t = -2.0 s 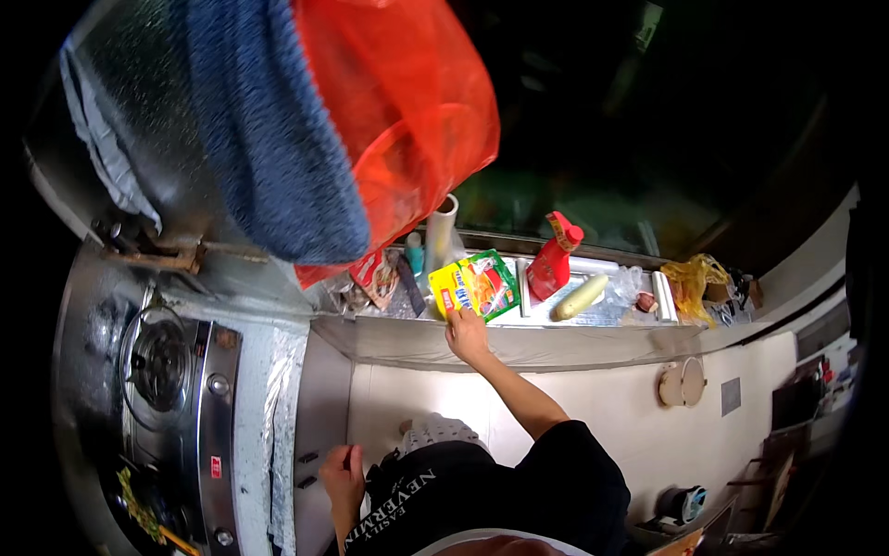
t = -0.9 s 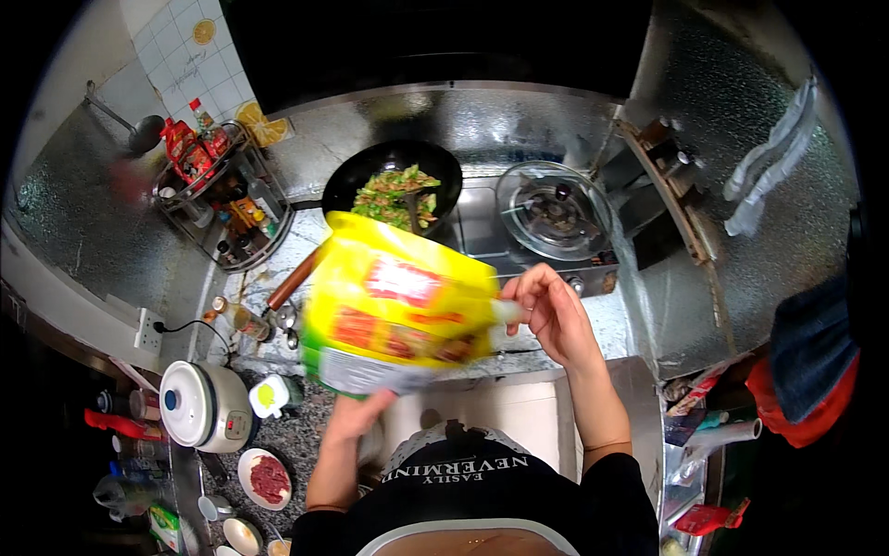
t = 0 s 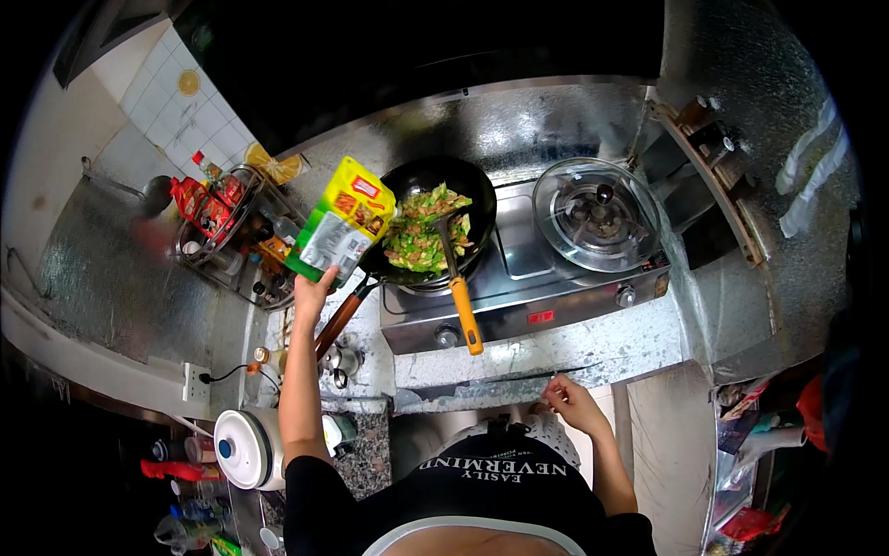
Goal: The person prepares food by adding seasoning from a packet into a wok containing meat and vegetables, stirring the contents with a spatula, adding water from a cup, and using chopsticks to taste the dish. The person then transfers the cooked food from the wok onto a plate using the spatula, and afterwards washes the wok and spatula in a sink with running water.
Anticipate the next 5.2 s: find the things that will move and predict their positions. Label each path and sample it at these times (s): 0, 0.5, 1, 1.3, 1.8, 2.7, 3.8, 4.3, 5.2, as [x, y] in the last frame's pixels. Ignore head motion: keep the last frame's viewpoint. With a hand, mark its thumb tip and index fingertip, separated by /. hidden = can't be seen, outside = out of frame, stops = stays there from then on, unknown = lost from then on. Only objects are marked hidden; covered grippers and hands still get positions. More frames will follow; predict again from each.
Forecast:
yellow and green seasoning pouch: [343, 222] [334, 217] [335, 226] [341, 228] [349, 207] [330, 217] [470, 306] [753, 494] hidden
left hand: [334, 268]/[329, 264] [327, 264]/[322, 261] [327, 268]/[320, 267] [331, 268]/[323, 266] [337, 250]/[327, 254] [325, 262]/[319, 261] [458, 381]/[472, 351] [636, 486]/[639, 479] [506, 483]/[518, 488]
right hand: [549, 394]/[550, 394] [550, 392]/[551, 391] [550, 391]/[552, 389] [550, 393]/[552, 389] [557, 386]/[559, 382] [550, 391]/[552, 388] [582, 443]/[606, 398] [736, 506]/[745, 504] [630, 453]/[631, 453]

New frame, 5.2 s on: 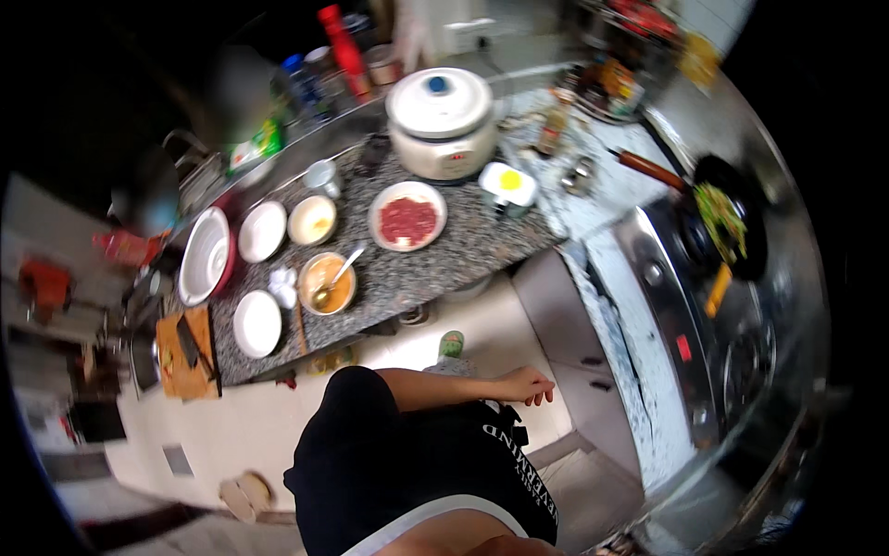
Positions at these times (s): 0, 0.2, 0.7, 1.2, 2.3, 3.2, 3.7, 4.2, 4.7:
metal spatula with yellow handle: [725, 267] [725, 267] [725, 267] [727, 268] [771, 270] [761, 269] [755, 259] [790, 292] [764, 272]
white cup with handle: [322, 177] [322, 177] [322, 177] [324, 170] [758, 182] [764, 180] [757, 169] [767, 177] [763, 182]
left hand: [553, 388]/[546, 401] [455, 267]/[464, 275] [343, 188]/[348, 192] [328, 182]/[333, 186] [706, 171]/[700, 176] [730, 170]/[718, 166] [722, 158]/[711, 157] [724, 163]/[716, 168] [732, 172]/[723, 168]
right hand: [551, 480]/[548, 482] [550, 421]/[549, 423] [639, 361]/[647, 357] [712, 334]/[715, 293] [799, 297]/[792, 299] [787, 295]/[781, 297] [783, 290]/[776, 291] [811, 314]/[803, 323] [794, 301]/[788, 303]

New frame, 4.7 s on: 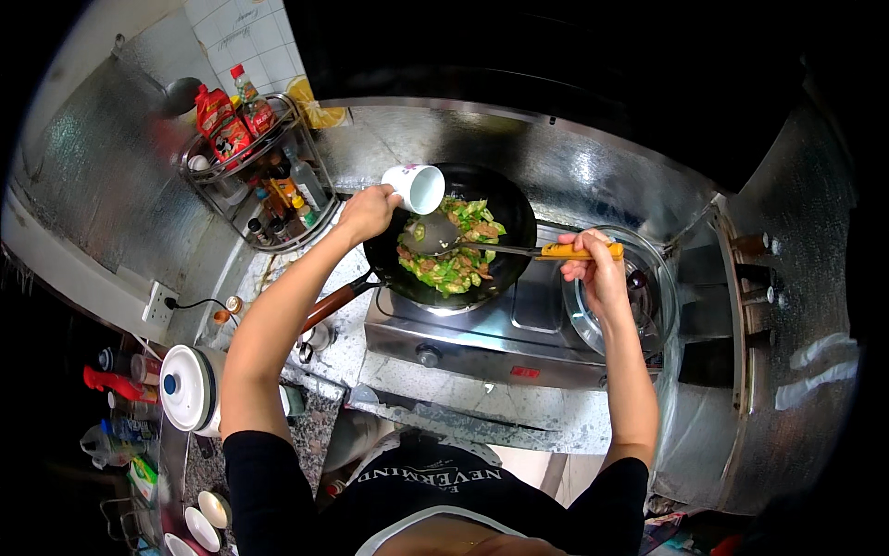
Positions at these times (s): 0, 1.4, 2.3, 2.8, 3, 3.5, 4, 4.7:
metal spatula with yellow handle: [522, 250] [508, 221] [492, 213] [496, 221] [542, 242] [407, 290] [534, 214] [430, 216]
white cup with handle: [415, 188] [132, 419] [200, 475] [194, 475] [183, 474] [173, 467] stops
left hand: [399, 199]/[392, 202] [151, 439]/[160, 443] [209, 474]/[213, 471] [204, 473]/[210, 471] [183, 477]/[188, 475] [275, 379]/[271, 370] [314, 341]/[300, 317] [311, 332]/[304, 313]
right hand: [588, 236]/[581, 247] [552, 177]/[548, 192] [498, 175]/[495, 196] [533, 179]/[519, 191] [562, 175]/[556, 194] [431, 371]/[418, 357] [555, 160]/[545, 178] [437, 252]/[435, 251]

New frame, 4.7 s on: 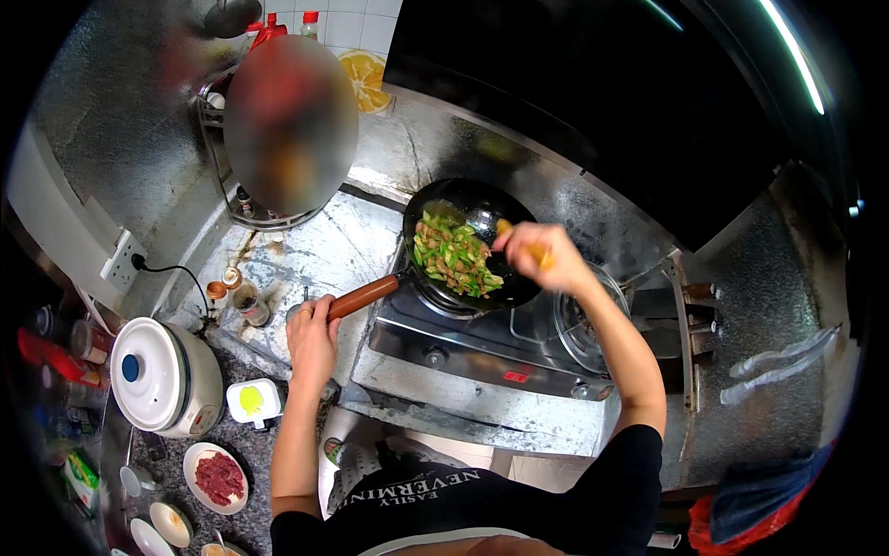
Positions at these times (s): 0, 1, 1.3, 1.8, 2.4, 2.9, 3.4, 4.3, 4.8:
metal spatula with yellow handle: [493, 227] [551, 240] [577, 246] [572, 245] [540, 262] [551, 233] [494, 323] [550, 233] [492, 297]
right hand: [517, 258]/[514, 258] [585, 195]/[578, 207] [606, 168]/[604, 205] [599, 192]/[592, 211] [585, 211]/[578, 235] [580, 213]/[574, 225] [532, 397]/[522, 388] [594, 210]/[589, 218] [530, 364]/[522, 355]

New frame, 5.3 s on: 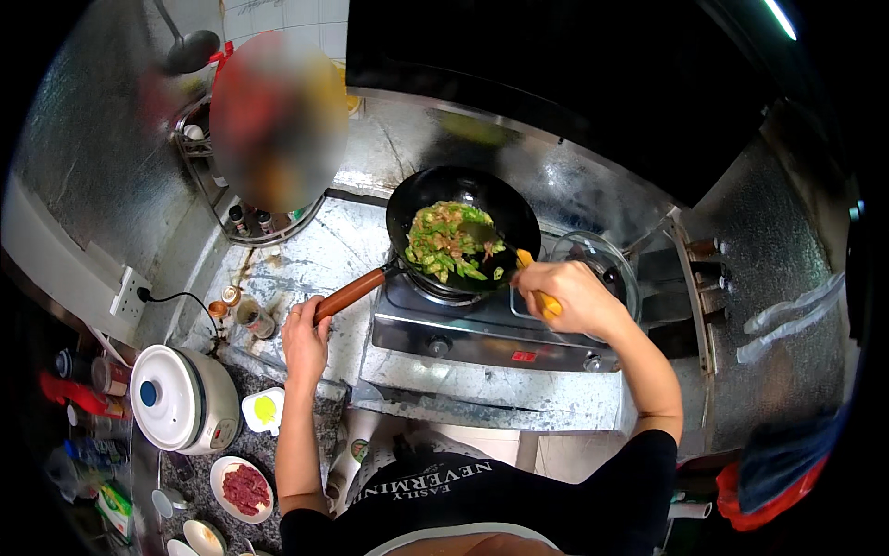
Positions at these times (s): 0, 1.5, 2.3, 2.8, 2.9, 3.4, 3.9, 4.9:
metal spatula with yellow handle: [514, 250] [529, 289] stops
pair of wooden chopsticks: hidden outside outside [294, 538] [332, 485] [552, 206] [525, 186] [510, 180]
left hand: [326, 321]/[320, 301] [348, 508]/[351, 511] outside [362, 549]/[369, 540] [389, 536]/[399, 527] [453, 471]/[455, 467] [467, 445]/[467, 440] [471, 449]/[469, 443]
right hand: [536, 308]/[532, 301] [427, 448]/[430, 446] [380, 518]/[382, 515] [340, 532]/[325, 530] [370, 489]/[363, 486] [561, 185]/[550, 199] [516, 172]/[518, 187] [502, 168]/[506, 177]

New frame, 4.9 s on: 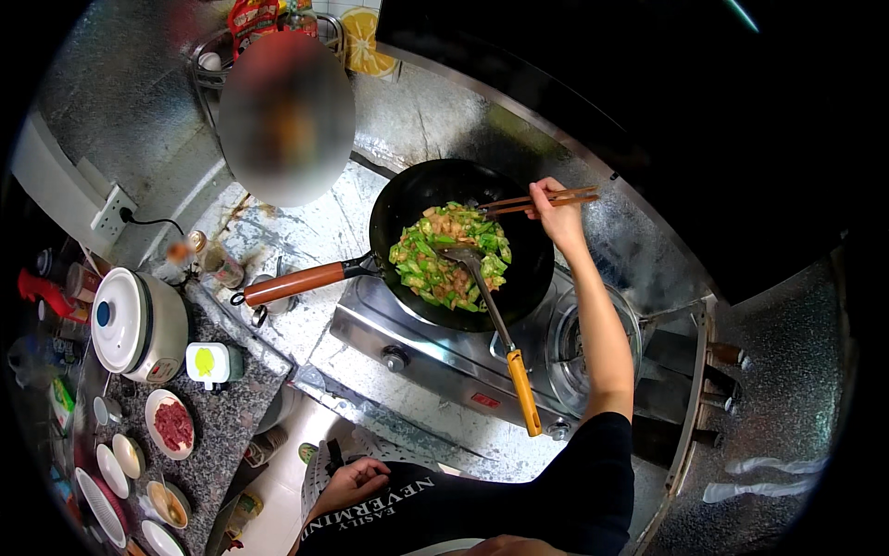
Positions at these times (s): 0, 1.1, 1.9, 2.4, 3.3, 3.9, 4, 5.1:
pair of wooden chopsticks: [536, 203] [541, 219] [520, 220] [602, 325] [589, 327] [498, 280] [497, 279] [499, 266]
right hand: [532, 185]/[533, 196] [536, 204]/[538, 213] [513, 208]/[520, 215] [680, 317]/[658, 320] [670, 311]/[645, 319] [493, 265]/[501, 269] [493, 264]/[500, 268] [493, 250]/[495, 254]

